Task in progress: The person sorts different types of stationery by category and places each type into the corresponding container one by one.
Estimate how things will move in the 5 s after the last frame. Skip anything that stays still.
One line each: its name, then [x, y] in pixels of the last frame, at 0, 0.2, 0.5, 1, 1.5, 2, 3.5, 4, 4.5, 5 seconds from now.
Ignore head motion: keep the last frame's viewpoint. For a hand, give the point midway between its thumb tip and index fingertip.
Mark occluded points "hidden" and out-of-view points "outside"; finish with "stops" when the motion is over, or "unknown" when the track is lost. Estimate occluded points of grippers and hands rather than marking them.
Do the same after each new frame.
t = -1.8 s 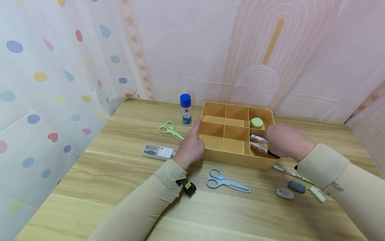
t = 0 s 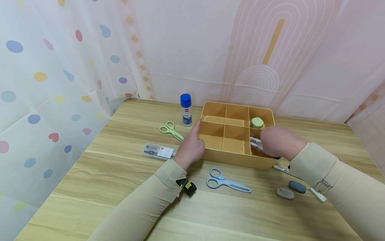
white marker with black cap: hidden [260, 142] [260, 142] [258, 142] [257, 142] [257, 142] [257, 142] [258, 142] [267, 146] [267, 146]

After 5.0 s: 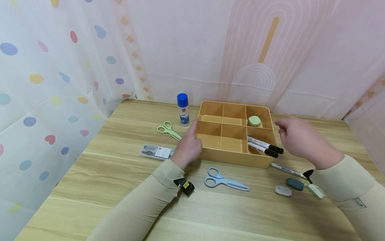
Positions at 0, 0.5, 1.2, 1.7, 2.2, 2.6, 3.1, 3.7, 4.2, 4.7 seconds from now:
white marker with green cap: [291, 172] [291, 172] [291, 172] [291, 172] [291, 172] [294, 170] [294, 170] [294, 169] [295, 168] [298, 160]
right hand: [267, 126] [281, 135] [282, 160] [283, 166] [284, 168] [284, 169] [284, 170] [284, 171] [283, 168] [288, 164]

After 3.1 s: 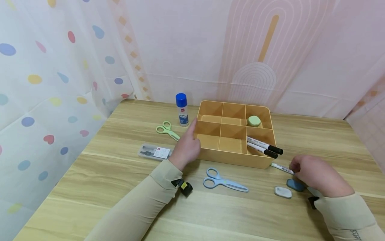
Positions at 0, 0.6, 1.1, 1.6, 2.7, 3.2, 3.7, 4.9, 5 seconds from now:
white marker with green cap: [291, 172] [291, 171] [292, 171] [295, 163] [293, 144] [286, 141] [281, 141] [269, 142] [268, 142]
right hand: [284, 171] [284, 171] [284, 169] [288, 165] [285, 147] [278, 143] [273, 143] [266, 147] [265, 147]

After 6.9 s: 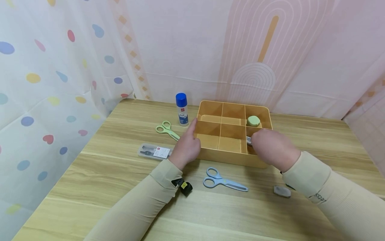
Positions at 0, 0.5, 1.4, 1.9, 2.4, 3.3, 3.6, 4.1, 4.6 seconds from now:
white marker with green cap: [251, 143] [251, 143] [250, 143] [253, 144] [261, 149] stops
right hand: [252, 149] [251, 148] [250, 148] [251, 147] [254, 140] [276, 137] [282, 143] [288, 152] [287, 160]

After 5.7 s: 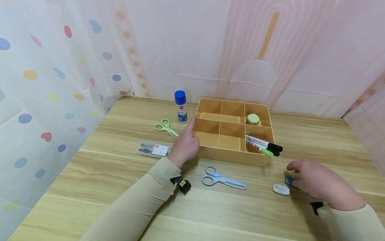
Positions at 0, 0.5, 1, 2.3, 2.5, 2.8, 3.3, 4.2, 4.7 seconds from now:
dark blue-gray eraser: [291, 183] [291, 183] [291, 181] [289, 180] [289, 180] [292, 176] [298, 164] [277, 142] [257, 133]
right hand: [281, 175] [280, 178] [279, 181] [279, 179] [279, 179] [281, 176] [286, 165] [266, 144] [247, 137]

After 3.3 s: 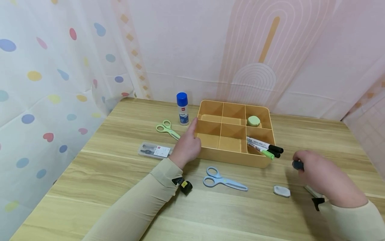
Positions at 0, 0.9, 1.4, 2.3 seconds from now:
dark blue-gray eraser: [298, 165] [279, 143] [259, 134] [232, 130]
right hand: [287, 167] [267, 145] [248, 138] [227, 133]

